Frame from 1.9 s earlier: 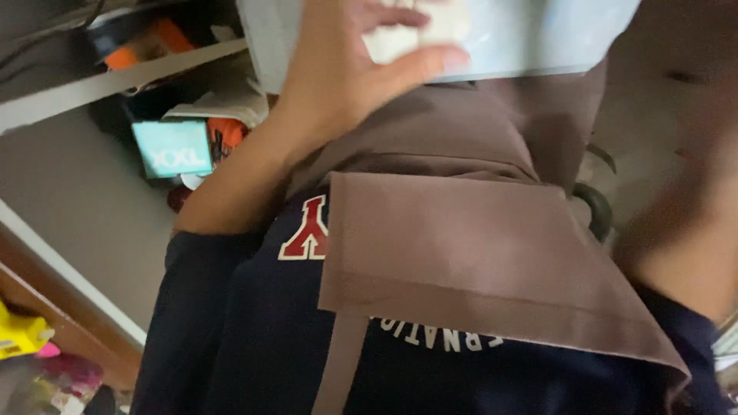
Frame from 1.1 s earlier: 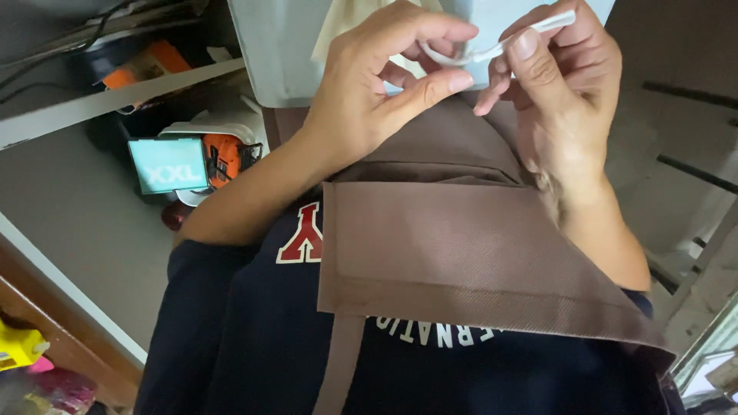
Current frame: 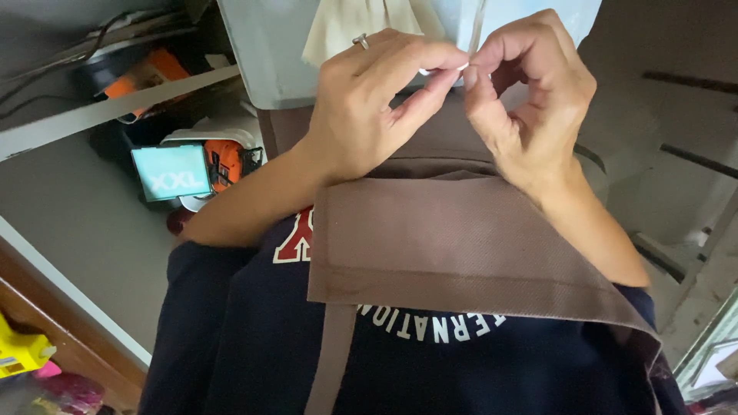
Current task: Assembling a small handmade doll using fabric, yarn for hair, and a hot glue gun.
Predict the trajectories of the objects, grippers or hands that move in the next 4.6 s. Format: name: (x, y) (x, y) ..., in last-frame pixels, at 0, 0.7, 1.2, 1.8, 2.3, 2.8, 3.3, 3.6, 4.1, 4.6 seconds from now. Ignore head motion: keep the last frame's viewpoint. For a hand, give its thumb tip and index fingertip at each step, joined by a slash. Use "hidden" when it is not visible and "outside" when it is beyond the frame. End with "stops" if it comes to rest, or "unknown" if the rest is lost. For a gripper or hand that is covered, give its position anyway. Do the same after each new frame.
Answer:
white knotted fabric strip: (467, 65) (469, 65) (476, 67) (473, 66) (469, 65) (474, 59) (472, 46) (474, 52) (457, 48) (453, 50)
left hand: (450, 61)/(456, 62) (434, 61)/(443, 72) (458, 73)/(461, 62) (477, 69)/(478, 60) (458, 67)/(462, 69) (456, 68)/(462, 49) (437, 39)/(441, 22) (447, 62)/(452, 39) (440, 51)/outside (439, 54)/outside
right hand: (472, 60)/(480, 69) (473, 68)/(480, 80) (491, 66)/(493, 73) (483, 61)/(486, 49) (475, 69)/(481, 69) (479, 63)/(485, 61) (508, 59)/(482, 43) (478, 58)/(478, 50) (471, 68)/(491, 49) (454, 81)/(481, 50)

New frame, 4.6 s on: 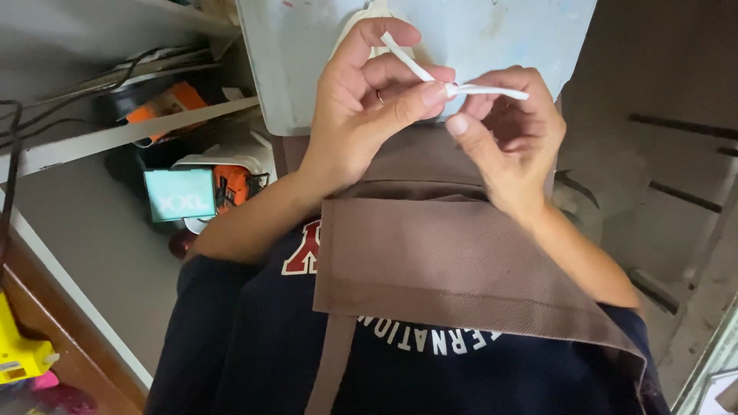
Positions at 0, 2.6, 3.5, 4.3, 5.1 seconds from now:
cream gathered fabric doll dress: (367, 21) (371, 85) (369, 80) (362, 90) (370, 88)
white knotted fabric strip: (451, 90) (402, 63) (413, 59) (414, 84) (386, 78)
left hand: (439, 92)/(419, 46) (352, 44)/(335, 60) (347, 50)/(377, 56) (373, 44)/(366, 56) unknown
right hand: (452, 115)/(474, 91) (378, 49)/(392, 67) (398, 46)/(410, 58) (372, 68)/(388, 85) (393, 90)/(406, 72)

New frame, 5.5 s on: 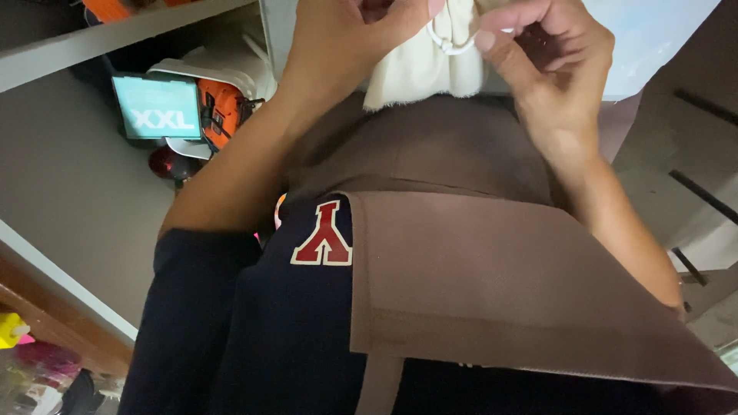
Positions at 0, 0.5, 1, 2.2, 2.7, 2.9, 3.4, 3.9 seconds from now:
cream gathered fabric doll dress: (424, 60) (410, 87) (359, 148) (346, 134) (291, 147) (246, 173) (233, 200) (237, 204)
white knotted fabric strip: (446, 47) (444, 75) (393, 142) (371, 130) (294, 133) (249, 156) (225, 174) (234, 170)
left hand: outside/(390, 17) (429, 40)/(379, 43) (380, 118)/(324, 98) (375, 172)/(342, 122) (300, 149)/(280, 133) (258, 175)/(236, 161) (209, 210)/(200, 203) (215, 197)/(212, 200)
right hand: (478, 30)/(491, 28) (459, 33)/(495, 20) (401, 93)/(451, 61) (394, 113)/(418, 80) (323, 123)/(341, 95) (284, 141)/(281, 121) (276, 151)/(279, 131) (267, 158)/(262, 124)

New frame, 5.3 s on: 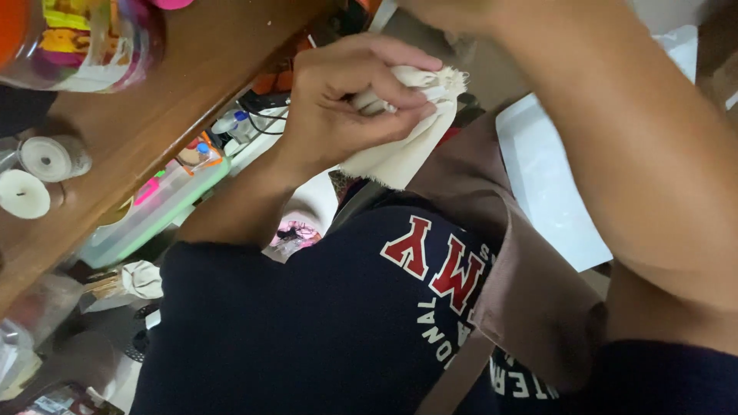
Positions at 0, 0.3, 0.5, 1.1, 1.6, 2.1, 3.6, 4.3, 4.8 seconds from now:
cream gathered fabric doll dress: (409, 129) (436, 119) (460, 117) (489, 126) (494, 100) (501, 104) (498, 118) (498, 125) (499, 131)
white knotted fabric strip: (415, 95) (440, 91) (468, 89) (525, 97) (530, 101) (535, 104) (533, 100) stops
yellow hot glue gun: hidden (711, 19) (688, 120) (635, 160) (628, 166) (640, 155) (632, 190) (656, 178) (641, 167)
left hand: (436, 107)/(420, 105) (467, 105)/(456, 100) (495, 98)/(477, 87) (509, 104)/(520, 108) (511, 106)/(520, 108) (517, 113)/(522, 119) (519, 98)/(527, 98) (519, 102)/(530, 103) (524, 104)/(531, 103)

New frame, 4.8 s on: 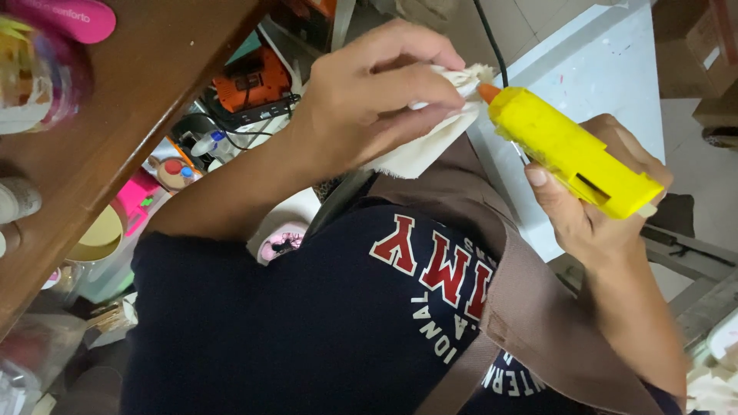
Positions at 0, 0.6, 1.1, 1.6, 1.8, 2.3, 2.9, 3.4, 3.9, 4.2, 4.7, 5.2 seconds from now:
yellow hot glue gun: (570, 150) (562, 151) (573, 149) (577, 150) (563, 146) (571, 151) (571, 151) (578, 149) (568, 155) (575, 154) (578, 167) (570, 150)
left hand: (453, 100)/(455, 99) (457, 104)/(448, 98) (455, 98)/(456, 96) (457, 99)/(458, 99) (461, 96)/(460, 97) (460, 92)/(460, 99) (460, 90)/(460, 100) (460, 90)/(461, 96) (464, 94)/(459, 100) (477, 117)/(465, 95) (469, 96)/(461, 91) (480, 110)/(461, 94)

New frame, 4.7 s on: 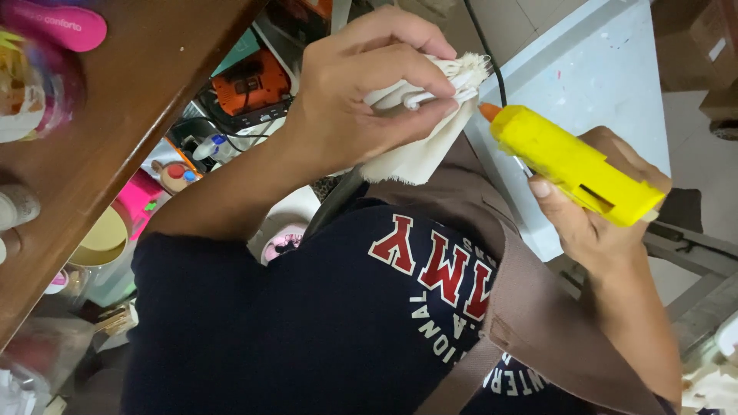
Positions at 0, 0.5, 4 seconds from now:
cream gathered fabric doll dress: (422, 129) (428, 133) (534, 143)
white knotted fabric strip: (436, 96) (442, 99) (529, 134)
yellow hot glue gun: (573, 163) (564, 146) hidden
left hand: (458, 94)/(448, 90) (469, 108)/(449, 92) (513, 119)/(502, 89)
right hand: (533, 175)/(563, 171) (528, 160)/(554, 163) (576, 129)/(600, 108)

